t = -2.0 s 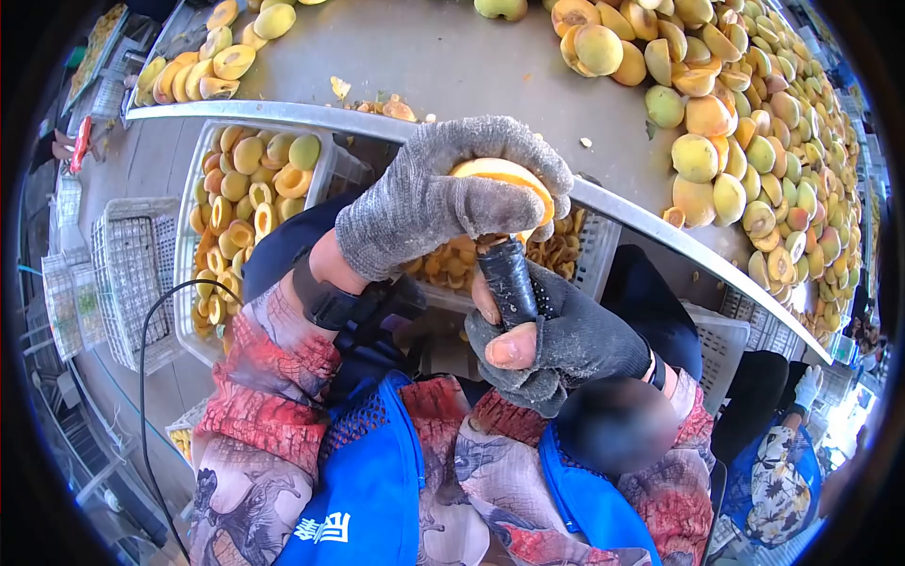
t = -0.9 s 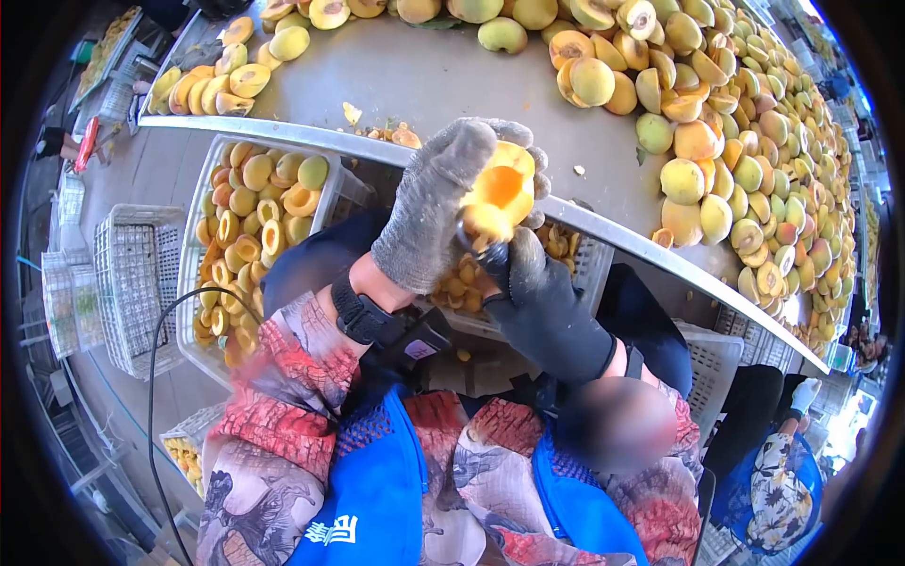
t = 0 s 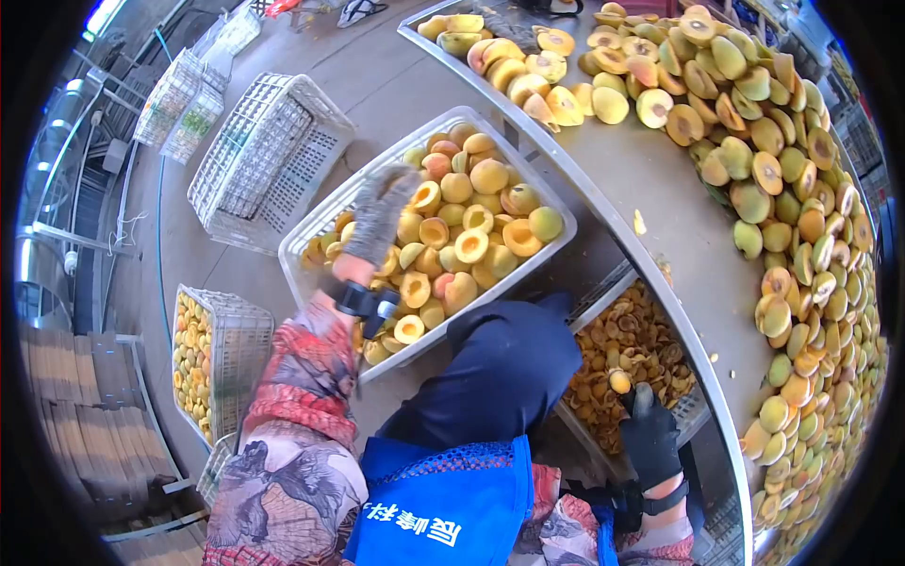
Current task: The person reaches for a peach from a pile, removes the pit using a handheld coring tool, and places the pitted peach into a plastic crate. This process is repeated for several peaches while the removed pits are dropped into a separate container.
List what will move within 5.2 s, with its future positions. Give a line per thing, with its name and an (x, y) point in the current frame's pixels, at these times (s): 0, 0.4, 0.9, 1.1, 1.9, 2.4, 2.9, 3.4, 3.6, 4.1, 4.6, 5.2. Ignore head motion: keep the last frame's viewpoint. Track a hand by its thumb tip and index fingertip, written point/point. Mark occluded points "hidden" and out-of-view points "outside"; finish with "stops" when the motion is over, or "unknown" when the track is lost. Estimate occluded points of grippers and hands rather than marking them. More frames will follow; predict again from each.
black-handled coring tool: (629, 398) (605, 383) (603, 371) (615, 384) (638, 433) (740, 411) (726, 396) (719, 389) (709, 385) (700, 389) (690, 384) (707, 384)
yellow peach half: (774, 316) (774, 316) (774, 316) (774, 316) (774, 317) (775, 319) (742, 365) (736, 373) (733, 375) (732, 383) (723, 377) (716, 360)
left hand: (415, 177)/(417, 174) (365, 201)/(364, 191) (373, 198)/(373, 197) (364, 188)/(362, 184) (764, 341)/(790, 325) (803, 285)/(799, 309) (769, 346)/(766, 339) (756, 356)/(758, 352) (757, 362)/(756, 352) (756, 382)/(755, 362) (747, 372)/(746, 360) (744, 352)/(739, 340)
right hand: (634, 416)/(636, 397) (608, 405)/(615, 382) (602, 393)/(611, 363) (609, 404)/(621, 379) (647, 441)/(656, 432) (710, 439)/(736, 418) (700, 418)/(730, 405) (701, 411)/(723, 391) (689, 406)/(714, 383) (667, 412)/(716, 372) (661, 411)/(696, 369) (690, 411)/(715, 387)

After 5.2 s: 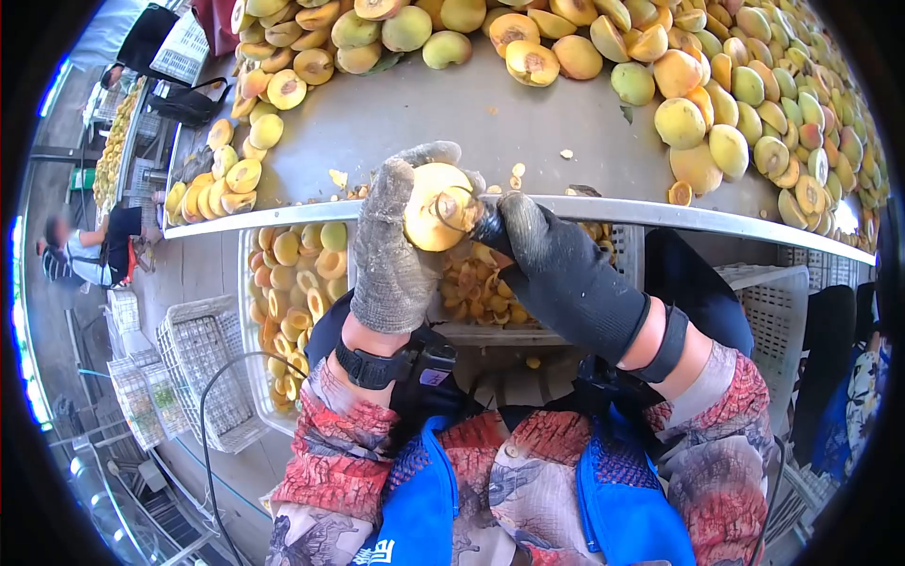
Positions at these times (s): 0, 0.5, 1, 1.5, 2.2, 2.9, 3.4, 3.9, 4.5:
black-handled coring tool: (484, 224) (478, 237) (486, 222) (483, 262) (486, 295) (502, 342) (472, 309) (497, 267) (472, 285)
yellow peach half: (438, 207) (444, 223) (448, 198) (455, 225) (452, 240) (464, 267) (420, 236) (238, 281) (257, 333)
left hand: (426, 174)/(445, 157) (405, 172)/(458, 178) (405, 171)/(448, 156) (457, 182)/(483, 189) (487, 236)/(495, 221) (508, 304)/(514, 265) (372, 179)/(459, 185) (222, 285)/(224, 261) (260, 333)/(251, 328)
right hand: (504, 262)/(493, 216) (510, 253)/(498, 225) (498, 263)/(486, 222) (488, 303)/(480, 258) (479, 333)/(478, 276) (488, 401)/(489, 361) (473, 357)/(471, 315) (521, 287)/(508, 270) (483, 302)/(471, 276)

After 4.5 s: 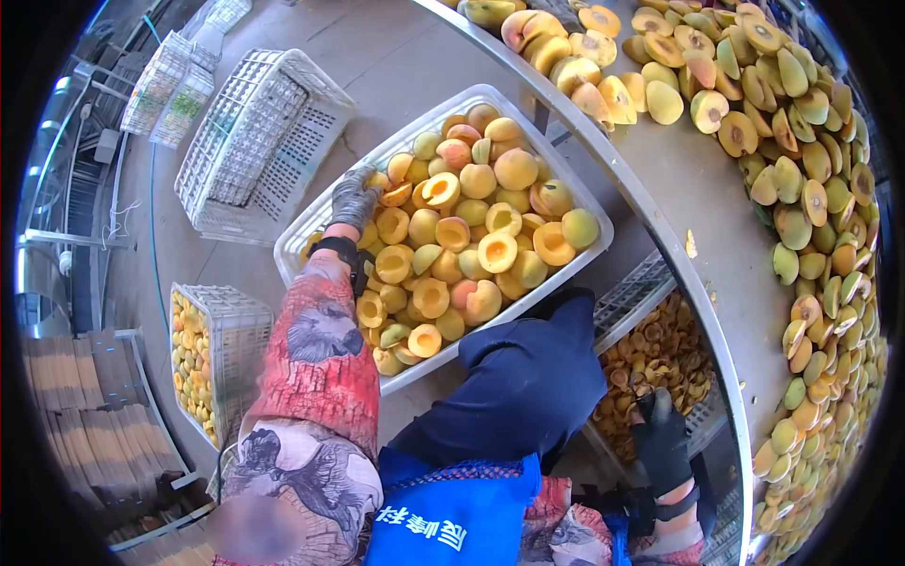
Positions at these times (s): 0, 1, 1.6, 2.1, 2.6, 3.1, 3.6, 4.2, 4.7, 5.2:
black-handled coring tool: (645, 403) (655, 426) (686, 467) (770, 435) (744, 418) (736, 424) (709, 430) (721, 464) (684, 431) (674, 426)
yellow peach half: (796, 340) (796, 340) (795, 338) (788, 405) (767, 413) (769, 431) (758, 442) (748, 442) (765, 409) (472, 234)
left hand: (380, 188)/(374, 170) (520, 169)/(522, 129) (798, 347)/(806, 313) (805, 394)/(802, 385) (788, 398)/(787, 397) (792, 412)/(788, 410) (784, 429)/(774, 430) (770, 449)/(760, 435) (801, 375)/(786, 392) (459, 196)/(470, 185)
right hand: (638, 420)/(653, 399) (652, 443)/(660, 423) (687, 480)/(699, 466) (746, 452)/(768, 441) (719, 440)/(752, 415) (718, 440)/(741, 416) (683, 456)/(718, 420) (700, 497)/(703, 469) (675, 456)/(698, 426) (673, 440)/(679, 427)

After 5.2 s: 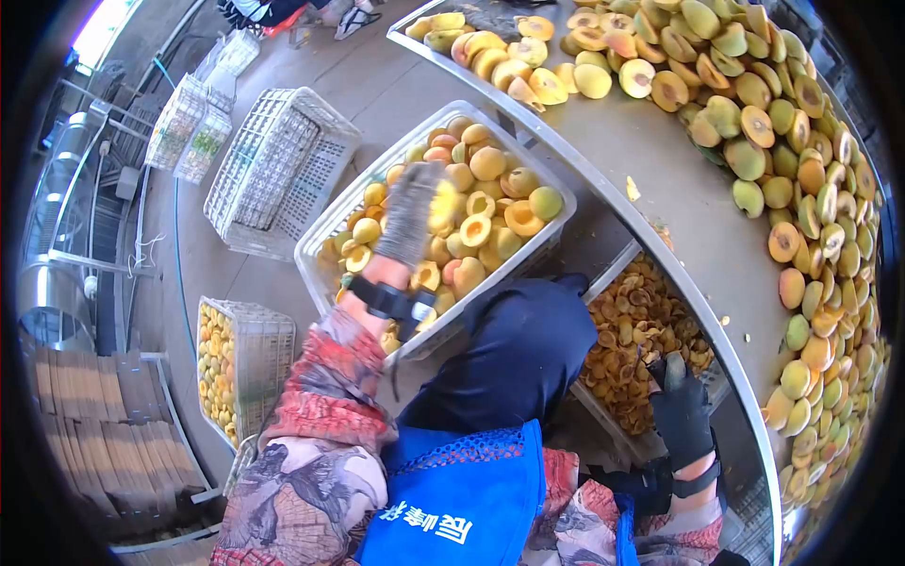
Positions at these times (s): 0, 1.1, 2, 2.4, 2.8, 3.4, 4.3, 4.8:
black-handled coring tool: (658, 368) (632, 356) (637, 349) (625, 352) (630, 344) (617, 359) (623, 327) (694, 332)
left hand: (426, 175)/(434, 167) (405, 217)/(400, 208) (420, 224)/(406, 199) (434, 223)/(423, 192) (452, 231)/(441, 196) (446, 226)/(436, 199) (450, 163)/(437, 133) (692, 7)/outside
right hand: (660, 384)/(663, 368) (627, 365)/(633, 348) (627, 360)/(640, 330) (619, 364)/(630, 339) (622, 353)/(634, 331) (608, 376)/(622, 355) (620, 344)/(632, 327) (679, 350)/(702, 327)

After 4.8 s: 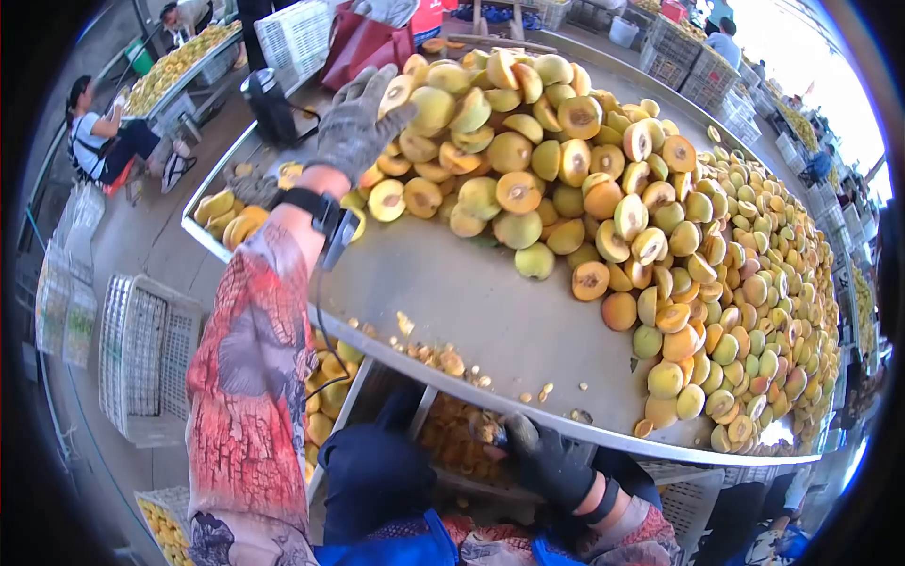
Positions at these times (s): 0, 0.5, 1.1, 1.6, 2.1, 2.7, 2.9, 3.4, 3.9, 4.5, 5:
black-handled coring tool: (495, 433) (566, 417) (541, 424) (556, 428) (532, 444) (534, 419) (543, 423) (522, 427) (511, 443) (503, 454) (504, 472)
yellow peach half: hidden hidden (502, 305) (502, 322) (505, 426) (558, 439) (565, 440) (568, 447) (564, 452) (544, 453) (523, 456)
left hand: (409, 109)/(388, 70) (494, 72)/(495, 70) (502, 217)/(497, 185) (507, 305)/(519, 258) (462, 369)/(491, 320) (528, 390)/(547, 377) (537, 394)/(554, 379) (535, 411)/(549, 393) (546, 421)/(553, 412) (547, 436)/(547, 428) (539, 452)/(533, 442)
right hand: (488, 451)/(499, 429) (546, 446)/(551, 406) (522, 451)/(535, 405) (540, 452)/(558, 419) (507, 476)/(532, 445) (526, 448)/(541, 422) (533, 446)/(554, 408) (511, 454)/(520, 414) (505, 475)/(509, 429) (491, 484)/(497, 449) (487, 503)/(489, 465)

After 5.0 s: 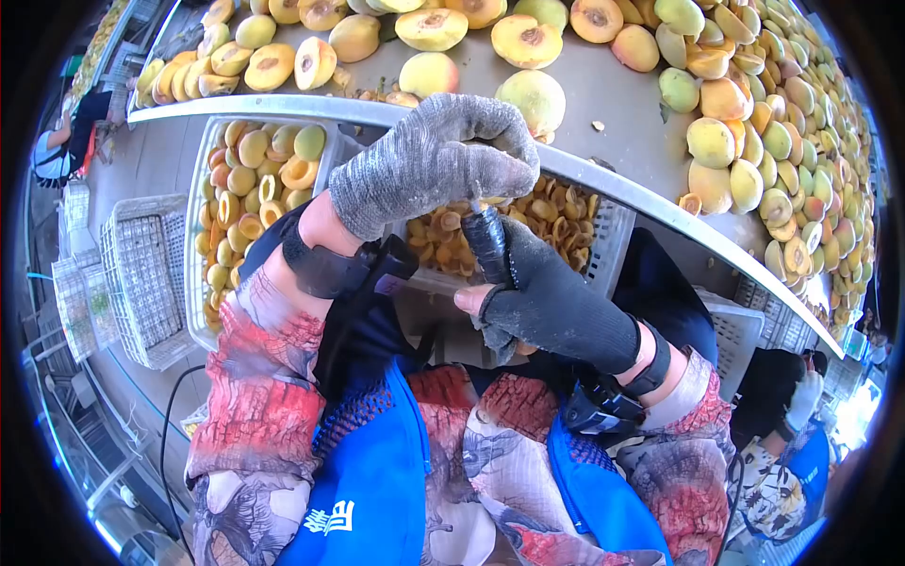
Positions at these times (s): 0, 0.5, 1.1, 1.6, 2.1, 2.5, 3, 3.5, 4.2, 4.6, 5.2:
black-handled coring tool: (485, 242) (494, 249) (504, 212) (536, 213) (542, 193) (525, 178) (507, 193) (449, 210) (492, 197) (508, 159) (505, 151)
yellow peach half: (481, 170) (473, 197) (453, 150) (427, 126) (244, 295) (215, 333) hidden hidden hidden hidden hidden
yellow peach half: (314, 64) (314, 64) (314, 64) (314, 64) (314, 64) (314, 64) (314, 64) (314, 64) (336, 76) (460, 91) (479, 113)
left hand: (526, 184)/(520, 178) (527, 180)/(533, 175) (500, 112)/(521, 111) (473, 75)/(488, 77) (238, 140)/(225, 89) (194, 315)/(202, 305) (276, 322)/(267, 310) (282, 316)/(280, 312) (331, 76)/(329, 35) (443, 29)/(478, 41) (444, 38)/(501, 60)
right hand: (459, 298)/(463, 235) (501, 322)/(489, 298) (504, 246)/(510, 182) (558, 223)/(557, 198) (540, 212)/(538, 167) (524, 209)/(529, 161) (506, 219)/(506, 173) (455, 236)/(451, 195) (490, 243)/(502, 188) (479, 223)/(512, 144) (494, 203)/(503, 138)

